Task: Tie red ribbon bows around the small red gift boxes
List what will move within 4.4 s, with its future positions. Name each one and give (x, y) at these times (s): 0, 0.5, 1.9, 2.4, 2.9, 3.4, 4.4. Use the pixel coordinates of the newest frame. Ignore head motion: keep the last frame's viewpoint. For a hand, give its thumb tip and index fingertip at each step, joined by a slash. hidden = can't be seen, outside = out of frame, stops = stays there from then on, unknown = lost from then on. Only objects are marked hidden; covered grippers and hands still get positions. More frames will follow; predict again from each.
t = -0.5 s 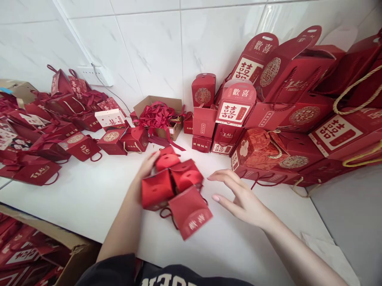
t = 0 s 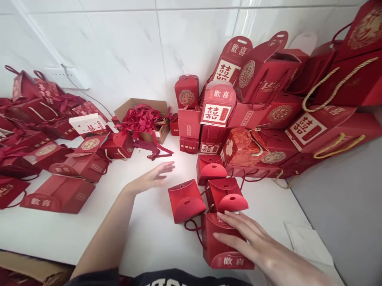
red double-happiness gift box: (227, 242) (212, 202) (290, 184) stops
small red gift box with gold emblem: (186, 201) (192, 171) (192, 152) (194, 154) (193, 150) stops
red gift box with emblem and gold cord: (226, 195) (223, 174) (214, 185) (294, 132) (298, 130) stops
red satin ribbon: hidden hidden hidden hidden (162, 151) (158, 144) (217, 177)
left hand: (167, 181)/(176, 164) (188, 181)/(192, 155) (187, 162)/(184, 150) (188, 164)/(185, 151) (168, 158)/(169, 150) (164, 144)/(162, 140) (206, 167)/(211, 166)
right hand: outside/(217, 237) (213, 222)/(208, 194) (215, 201)/(208, 170) (301, 126)/(308, 92) (279, 143)/(277, 121) (253, 157)/(246, 148) (222, 171)/(214, 169)

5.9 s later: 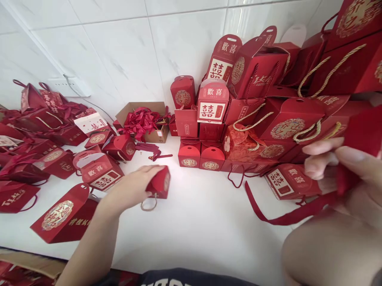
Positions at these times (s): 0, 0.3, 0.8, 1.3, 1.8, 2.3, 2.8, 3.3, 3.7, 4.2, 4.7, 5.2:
red satin ribbon: hidden (260, 202) (224, 203) (220, 202) (211, 195) (208, 198) (212, 203) (212, 205) (209, 202) (217, 197) (213, 194) (198, 177)
small red gift box with gold rope handle: (158, 183) (190, 179) (191, 178) (192, 178) (189, 178) (191, 179) (191, 185) (192, 186) (191, 186) (193, 185) (190, 186) (188, 185)
left hand: (152, 188)/(166, 167) (186, 183)/(202, 162) (190, 175)/(202, 162) (193, 174)/(203, 164) (190, 163)/(196, 161) (189, 169)/(195, 155) (187, 168)/(187, 172) (186, 169)/(187, 175) (175, 163)/(176, 167) (181, 166)/(183, 159) (186, 184)/(185, 174) (166, 172)/(168, 169)

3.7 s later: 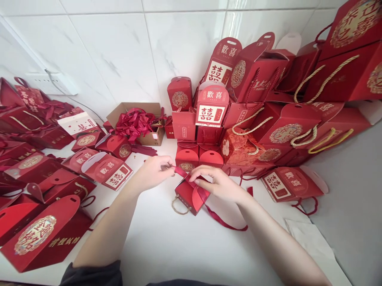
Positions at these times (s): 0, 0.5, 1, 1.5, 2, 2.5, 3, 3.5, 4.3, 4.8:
red satin ribbon: (212, 212) (219, 205) (215, 202) (198, 185) (201, 185) (217, 173) (205, 155) (203, 155) (212, 161) (218, 163)
small red gift box with gold rope handle: (192, 194) (194, 193) (192, 196) (192, 197) (192, 197) (192, 197) (192, 197) (192, 197) (195, 200) (202, 206)
left hand: (175, 170)/(175, 174) (181, 173)/(182, 165) (186, 193)/(184, 181) (165, 179)/(166, 176) (160, 179)/(151, 188) (181, 156)/(188, 149) (209, 156)/(205, 138) (206, 150)/(205, 147) (201, 193)/(203, 184) (198, 196)/(204, 193)
right hand: (197, 181)/(191, 183) (218, 197)/(221, 199) (207, 196)/(209, 206) (219, 190)/(213, 186) (235, 179)/(227, 175) (250, 141)/(267, 121) (211, 153)/(216, 140) (208, 155)/(210, 150) (228, 132)/(227, 139) (235, 127)/(234, 137)

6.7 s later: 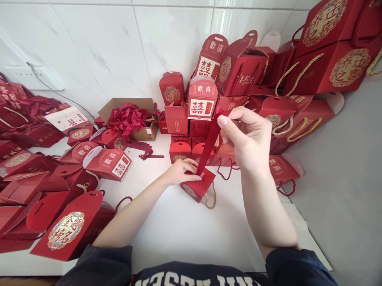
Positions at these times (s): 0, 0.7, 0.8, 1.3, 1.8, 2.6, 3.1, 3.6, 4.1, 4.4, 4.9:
red satin ribbon: (209, 143) (192, 156) (193, 157) (196, 161) (217, 172) (198, 176) (177, 194) (178, 194) (172, 197) (192, 201) (196, 199)
small red gift box with gold rope handle: (198, 184) (196, 186) (196, 186) (196, 186) (197, 185) (201, 183) (199, 187) (198, 186) (201, 191) (196, 183) (196, 183)
left hand: (201, 179)/(203, 177) (200, 184)/(201, 183) (200, 183)/(201, 183) (200, 184)/(201, 183) (200, 179)/(201, 183) (201, 183)/(195, 186) (202, 184)/(194, 188) (199, 183)/(201, 183) (198, 182)/(199, 185) (195, 174)/(197, 175) (195, 174)/(196, 175)
right hand: (220, 117)/(224, 127) (207, 162)/(205, 169) (208, 173)/(203, 173) (200, 171)/(197, 172) (228, 170)/(228, 172) (167, 211)/(168, 207) (202, 177)/(205, 177) (209, 193)/(207, 198) (205, 178)/(199, 178) (203, 174)/(199, 173) (204, 173)/(200, 174)

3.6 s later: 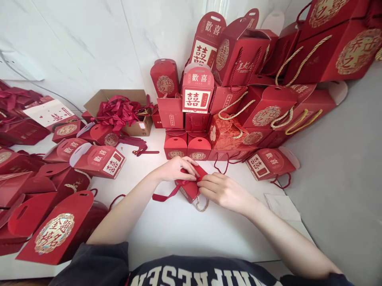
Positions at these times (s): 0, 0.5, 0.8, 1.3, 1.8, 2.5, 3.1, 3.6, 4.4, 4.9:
red satin ribbon: (173, 192) (167, 195) (188, 198) (192, 196) (191, 192) (191, 187) (189, 184) (204, 164) (224, 221) (224, 222)
small red gift box with gold rope handle: (193, 184) (197, 188) (191, 180) (191, 180) (190, 180) (191, 181) (191, 181) (193, 179) (221, 231) (219, 239)
red gift box with large gold medallion: (62, 228) (62, 228) (62, 228) (62, 228) (62, 228) (62, 228) (62, 228) (62, 228) (62, 228) (71, 242)
left hand: (195, 180)/(197, 180) (193, 180)/(195, 182) (190, 171)/(193, 171) (190, 170)/(192, 172) (191, 170)/(191, 172) (191, 169)/(192, 171) (191, 169)/(191, 171) (192, 169)/(192, 172) (216, 225)/(213, 225) (218, 228)/(212, 232)
right hand: (205, 191)/(202, 195) (201, 175)/(194, 175) (199, 171)/(194, 169) (199, 170)/(195, 170) (202, 169)/(195, 166) (202, 170)/(196, 165) (200, 170)/(195, 165) (226, 156)/(219, 155) (133, 215)/(120, 201) (95, 238)/(74, 219)

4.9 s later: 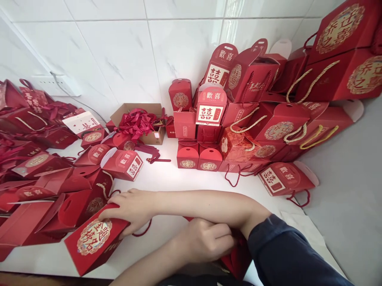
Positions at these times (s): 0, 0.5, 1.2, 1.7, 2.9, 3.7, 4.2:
red satin ribbon: (240, 235) (240, 236) (246, 241) (246, 244) (230, 231) hidden hidden
small red gift box with gold rope handle: (235, 253) (236, 245) (236, 243) (237, 246) (226, 237) (205, 223) (219, 235)
red gift box with large gold medallion: (98, 237) (143, 201) (260, 191) (256, 181) stops
red double-happiness gift box: (124, 164) (124, 164) (124, 164) (124, 164) (170, 148) (212, 147) (212, 147)
red gift box with emblem and gold cord: (85, 202) (85, 202) (85, 202) (85, 202) (85, 202) (85, 202) (127, 194)
left hand: (232, 240)/(226, 244) (232, 241)/(231, 243) (231, 240)/(232, 238) (232, 242)/(232, 240) (221, 239)/(221, 237) (218, 240)/(216, 241) (216, 233)/(215, 238)
right hand: (114, 237)/(98, 217) (151, 209)/(134, 192) (265, 203)/(253, 176) unknown

